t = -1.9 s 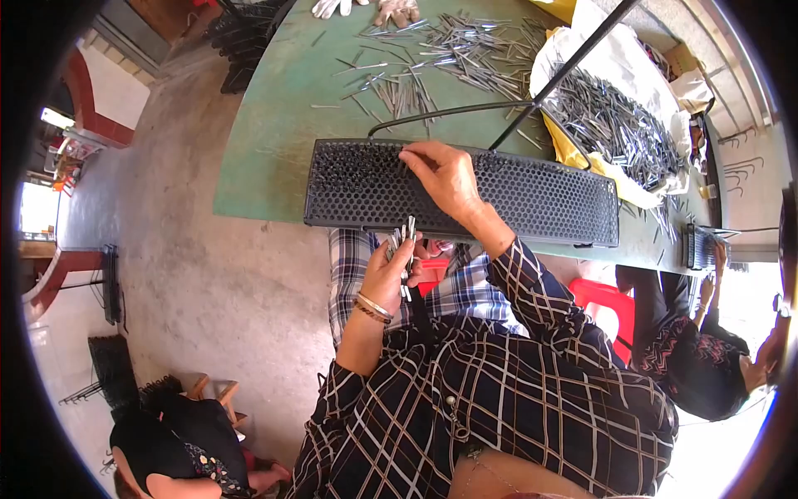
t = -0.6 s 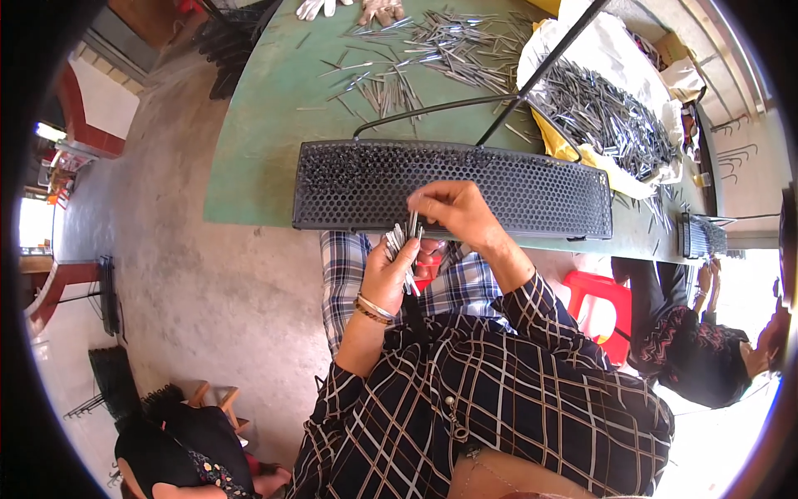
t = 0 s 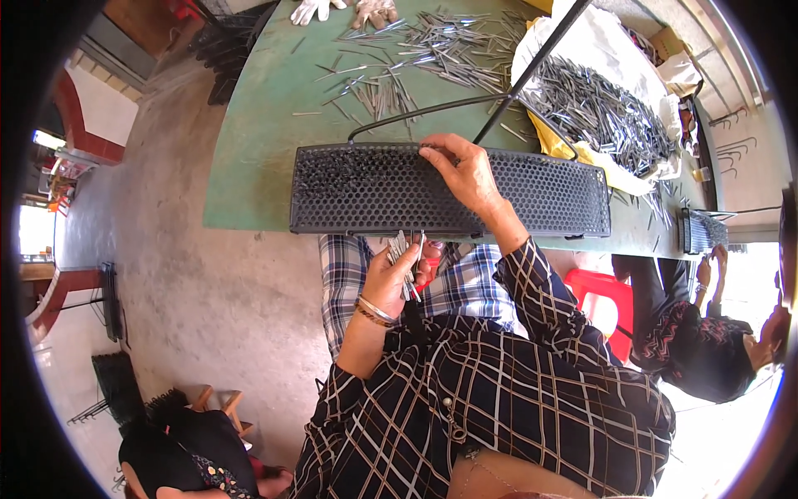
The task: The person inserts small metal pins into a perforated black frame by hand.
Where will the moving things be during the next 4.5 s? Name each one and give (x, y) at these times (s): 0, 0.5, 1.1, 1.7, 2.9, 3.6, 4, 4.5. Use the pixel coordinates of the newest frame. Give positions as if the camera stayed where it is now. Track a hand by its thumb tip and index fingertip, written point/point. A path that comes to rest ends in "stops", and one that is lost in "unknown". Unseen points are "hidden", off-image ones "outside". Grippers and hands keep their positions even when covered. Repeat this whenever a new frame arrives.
small metal pins: hidden (419, 242) (413, 229) (415, 183) hidden hidden hidden hidden
left hand: (414, 245)/(423, 241) (413, 246)/(422, 240) (408, 237)/(415, 227) (407, 238)/(413, 231) (402, 240)/(408, 231) unknown
right hand: (426, 154)/(426, 144) (428, 160)/(428, 150) (415, 212)/(417, 205) (424, 168)/(424, 161) (409, 165)/(408, 153) (414, 161)/(410, 149) (417, 159)/(414, 149) (417, 163)/(414, 156)

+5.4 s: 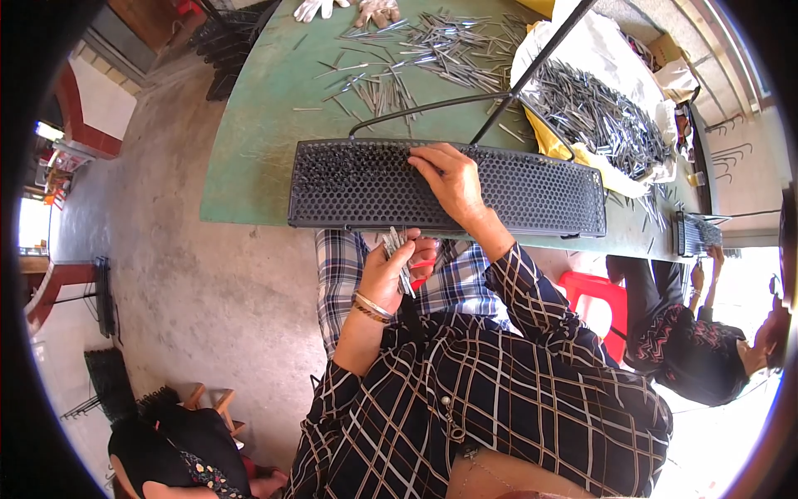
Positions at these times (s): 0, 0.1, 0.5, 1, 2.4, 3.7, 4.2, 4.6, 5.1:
bundle of metal pins: (399, 256) (400, 256) (405, 256) (399, 256) (420, 251) (422, 253) (427, 251) (423, 244) (423, 243)
left hand: (408, 242)/(414, 233) (411, 242)/(418, 233) (418, 245)/(426, 238) (411, 245)/(418, 233) (430, 249)/(441, 239) (430, 249)/(442, 243) (434, 246)/(444, 243) stops
right hand: (418, 162)/(418, 150) (419, 162)/(418, 151) (417, 165)/(415, 152) (408, 224)/(409, 221) (430, 198)/(432, 192) (437, 159)/(438, 150) (432, 160)/(432, 152) (441, 152)/(442, 141) (439, 164)/(441, 156)

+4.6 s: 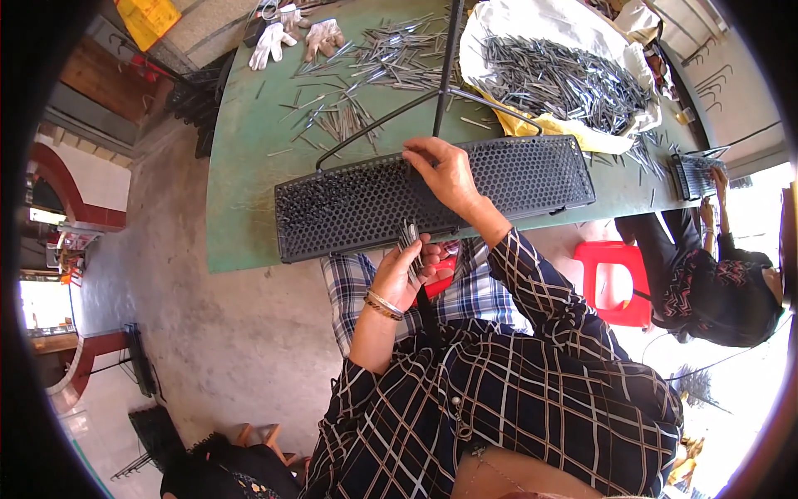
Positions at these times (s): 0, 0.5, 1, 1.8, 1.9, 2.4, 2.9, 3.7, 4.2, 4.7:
right hand: (410, 156)/(411, 145) (411, 168)/(411, 160) (407, 211)/(414, 204) (425, 160)/(428, 153) (424, 163)/(426, 156) (418, 169)/(415, 159) (419, 166)/(417, 157) (408, 228)/(411, 224) (405, 167)/(407, 160) (398, 166)/(401, 157)

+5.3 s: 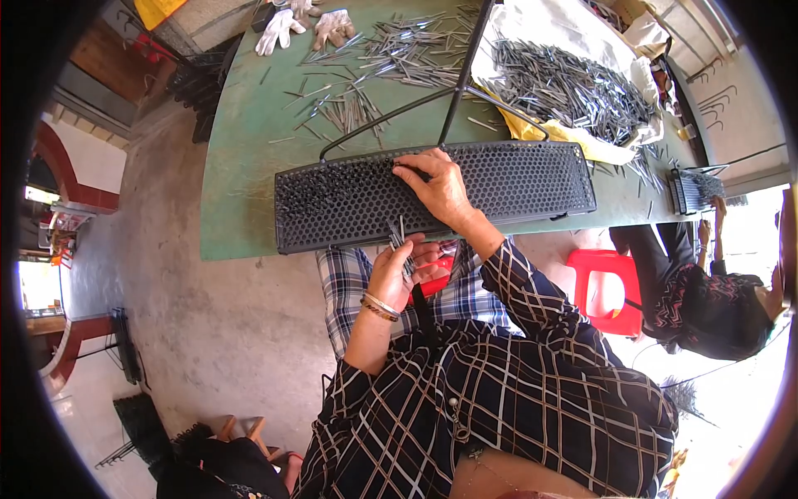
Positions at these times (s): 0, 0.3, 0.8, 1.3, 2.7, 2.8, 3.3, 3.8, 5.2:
small metal pin: hidden hidden hidden hidden (423, 196) (425, 175) hidden hidden hidden
left hand: (409, 242)/(423, 237) (410, 243)/(424, 238) (408, 239)/(423, 233) (415, 236)/(428, 233) (421, 241)/(432, 234) (421, 239)/(432, 235) (418, 241)/(431, 238) (420, 238)/(431, 232) (426, 245)/(437, 239)
right hand: (401, 173)/(402, 159) (402, 179)/(397, 163) (409, 183)/(408, 169) (426, 158)/(427, 154) (426, 180)/(425, 176) (432, 162)/(432, 153) (416, 178)/(418, 168) (428, 205)/(426, 202) (433, 168)/(431, 157)

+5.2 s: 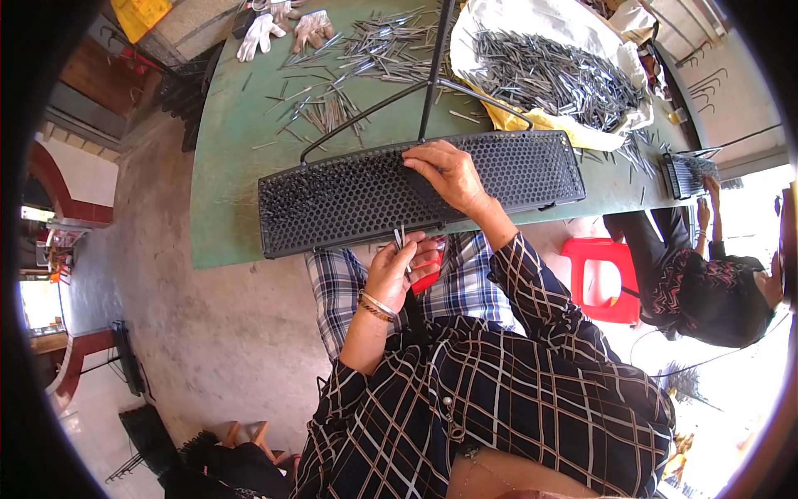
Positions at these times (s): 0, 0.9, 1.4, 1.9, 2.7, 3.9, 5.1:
right hand: (414, 164)/(412, 153) (414, 170)/(412, 159) (421, 160)/(422, 152) (419, 163)/(420, 157) (414, 225)/(414, 222) (424, 160)/(425, 150) (346, 174)/(347, 167)

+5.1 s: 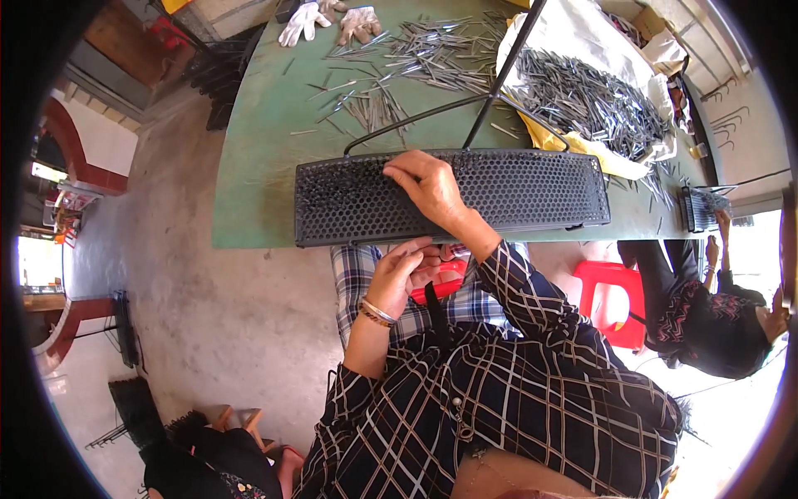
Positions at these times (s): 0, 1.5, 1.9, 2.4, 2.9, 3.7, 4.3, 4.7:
handful of metal pins: hidden hidden hidden hidden (589, 108) (555, 64) (556, 47) (581, 75)
left hand: (419, 253)/(430, 241) (582, 137)/(586, 126) (576, 125)/(588, 102) (573, 132)/(581, 107) (572, 134)/(581, 116) (562, 42)/(559, 56) (570, 38)/(569, 41) (597, 64)/(594, 68)
right hand: (392, 172)/(394, 165) (470, 273)/(463, 274) (481, 271)/(470, 274) (492, 268)/(477, 271) (490, 268)/(476, 270) (492, 266)/(477, 268) (482, 268)/(470, 270) (596, 230)/(587, 223)

